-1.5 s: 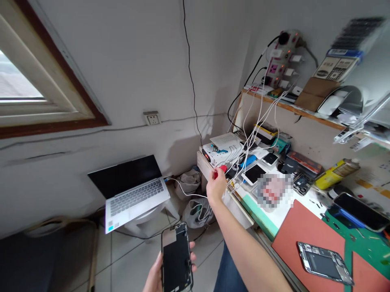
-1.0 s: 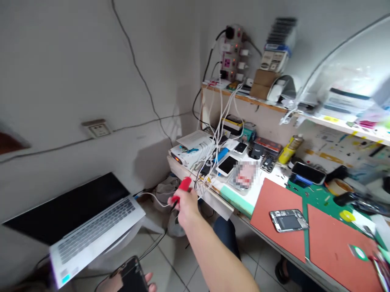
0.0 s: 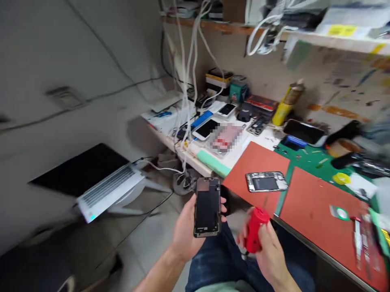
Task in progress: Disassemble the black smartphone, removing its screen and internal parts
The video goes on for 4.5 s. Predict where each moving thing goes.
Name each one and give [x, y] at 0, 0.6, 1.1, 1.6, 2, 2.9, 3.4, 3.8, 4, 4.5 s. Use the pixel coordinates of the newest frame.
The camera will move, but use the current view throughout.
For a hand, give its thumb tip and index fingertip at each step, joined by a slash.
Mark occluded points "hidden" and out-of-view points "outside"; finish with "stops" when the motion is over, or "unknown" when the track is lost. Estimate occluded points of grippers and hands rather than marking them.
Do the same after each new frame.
detached black phone screen: [208, 208] [172, 236] [166, 237] [168, 237] [169, 236] [171, 231] stops
red rotary tool with thin metal shaft: [256, 230] [231, 222] [230, 221] [230, 222] [230, 223] [230, 229] stops
left hand: [198, 195]/[218, 195] [165, 222]/[192, 217] [162, 222]/[191, 213] [165, 222]/[192, 212] [166, 221]/[193, 212] [169, 217]/[194, 208] [169, 217]/[194, 206] stops
right hand: [254, 226]/[247, 217] [222, 226]/[225, 216] [224, 223]/[225, 213] [225, 223]/[226, 213] [226, 224]/[227, 214] [226, 230]/[226, 220] [227, 228]/[227, 219] [225, 231]/[226, 221] stops

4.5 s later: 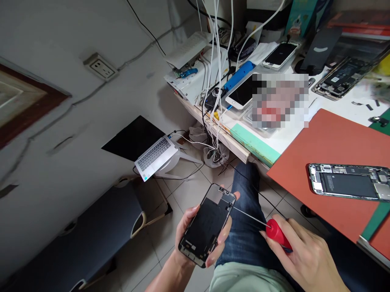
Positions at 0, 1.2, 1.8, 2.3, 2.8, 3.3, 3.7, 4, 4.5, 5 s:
detached black phone screen: [207, 225] [210, 224] [210, 222] [211, 222] [212, 221] [212, 216] [214, 214] [215, 215] [216, 212] [217, 211]
red rotary tool with thin metal shaft: [277, 234] [275, 242] [276, 242] [277, 240] [276, 241] [274, 247] [275, 249] [277, 246] [275, 249] [275, 253]
left hand: [204, 204]/[231, 194] [204, 202]/[228, 191] [204, 202]/[228, 189] [206, 202]/[228, 191] [205, 202]/[228, 191] [204, 197]/[226, 190] [209, 196]/[230, 198] stops
right hand: [271, 233]/[270, 219] [269, 243]/[268, 226] [271, 242]/[270, 226] [271, 241]/[271, 225] [273, 241]/[270, 225] [268, 247]/[267, 231] [270, 249]/[270, 233] [270, 246]/[270, 231] [270, 248]/[270, 232] [271, 253]/[269, 235]

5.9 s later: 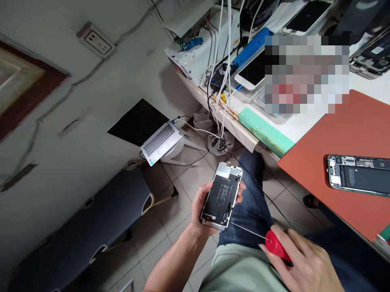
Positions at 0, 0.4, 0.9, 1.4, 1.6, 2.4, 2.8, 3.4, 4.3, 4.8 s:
detached black phone screen: [221, 196] [221, 196] [221, 191] [219, 184] [219, 184] [219, 182] [221, 182] stops
red rotary tool with thin metal shaft: [276, 246] [276, 246] [275, 249] [274, 246] [275, 244] [276, 248] [273, 246] [269, 248] [264, 250] [261, 251]
left hand: [214, 181]/[236, 179] [214, 180]/[235, 178] [212, 177]/[232, 176] [201, 173]/[216, 157] [201, 172]/[218, 156] [201, 172]/[218, 156] [201, 173]/[224, 160] [204, 172]/[227, 160] [203, 179]/[210, 157] [203, 180]/[218, 160]
right hand: [271, 245]/[270, 228] [271, 248]/[271, 230] [268, 250]/[269, 232] [264, 245]/[268, 231] [263, 243]/[269, 229] [263, 246]/[268, 232] [262, 244]/[266, 231] [258, 247]/[264, 233] [252, 250]/[259, 233] [250, 250]/[256, 236]

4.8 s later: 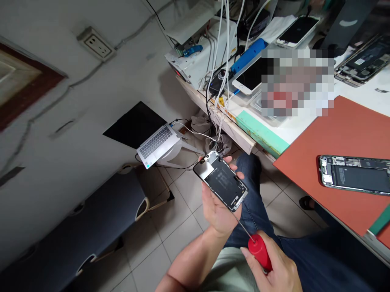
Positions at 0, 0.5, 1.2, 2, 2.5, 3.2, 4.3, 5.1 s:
detached black phone screen: [221, 181] [219, 194] [217, 213] [215, 219] [216, 217] [218, 215] [218, 213] [218, 209]
red rotary tool with thin metal shaft: [259, 251] [275, 213] [292, 221] [281, 223] [281, 226] [281, 226] [278, 237] [280, 240]
left hand: [202, 180]/[217, 160] [192, 199]/[194, 171] [213, 190]/[233, 181] [212, 193]/[236, 187] [212, 192]/[232, 181] [212, 190]/[232, 180] [216, 187]/[233, 179] [215, 185]/[232, 177]
right hand: [248, 251]/[254, 237] [252, 208]/[265, 203] [274, 220]/[279, 212] [271, 224]/[275, 213] [272, 226]/[275, 216] [271, 227]/[275, 217] [270, 238]/[271, 225] [272, 239]/[273, 228]

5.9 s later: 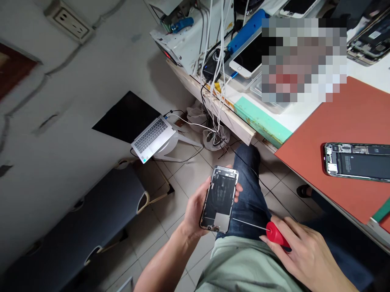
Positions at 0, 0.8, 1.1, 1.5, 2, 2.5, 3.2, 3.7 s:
detached black phone screen: [219, 199] [217, 194] [219, 196] [219, 195] [215, 186] [214, 186] [214, 187] [208, 183]
red rotary tool with thin metal shaft: [277, 234] [276, 246] [278, 233] [280, 239] [276, 238] [275, 239] [272, 248] [270, 252]
left hand: [214, 177]/[231, 169] [212, 173]/[226, 163] [212, 174]/[227, 165] [212, 173]/[227, 163] [201, 167]/[214, 155] [199, 169]/[212, 154] [196, 170]/[208, 151] [184, 165]/[198, 141]
right hand: [270, 235]/[270, 221] [269, 246]/[268, 230] [269, 234]/[271, 220] [270, 240]/[272, 225] [264, 239]/[269, 226] [263, 240]/[269, 226] [261, 251]/[266, 234] [256, 254]/[261, 235]

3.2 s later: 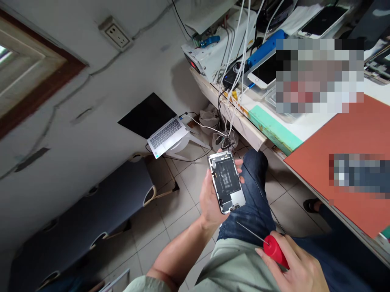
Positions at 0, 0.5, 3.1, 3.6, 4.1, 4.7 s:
detached black phone screen: [227, 182] [226, 175] outside outside outside outside
red rotary tool with thin metal shaft: [275, 251] [271, 249] hidden hidden [309, 224] [277, 234]
left hand: [210, 166]/[222, 151] [203, 159]/[215, 140] outside outside outside/[370, 158] [358, 182]/[305, 183]

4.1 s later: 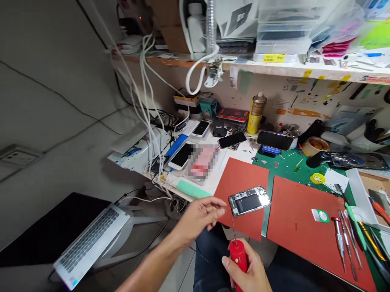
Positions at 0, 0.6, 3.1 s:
red rotary tool with thin metal shaft: [238, 260] [219, 291] [172, 149]
left hand: [226, 207]/[224, 206] [188, 245]/[188, 248] outside
right hand: [223, 254]/[226, 252] outside unknown

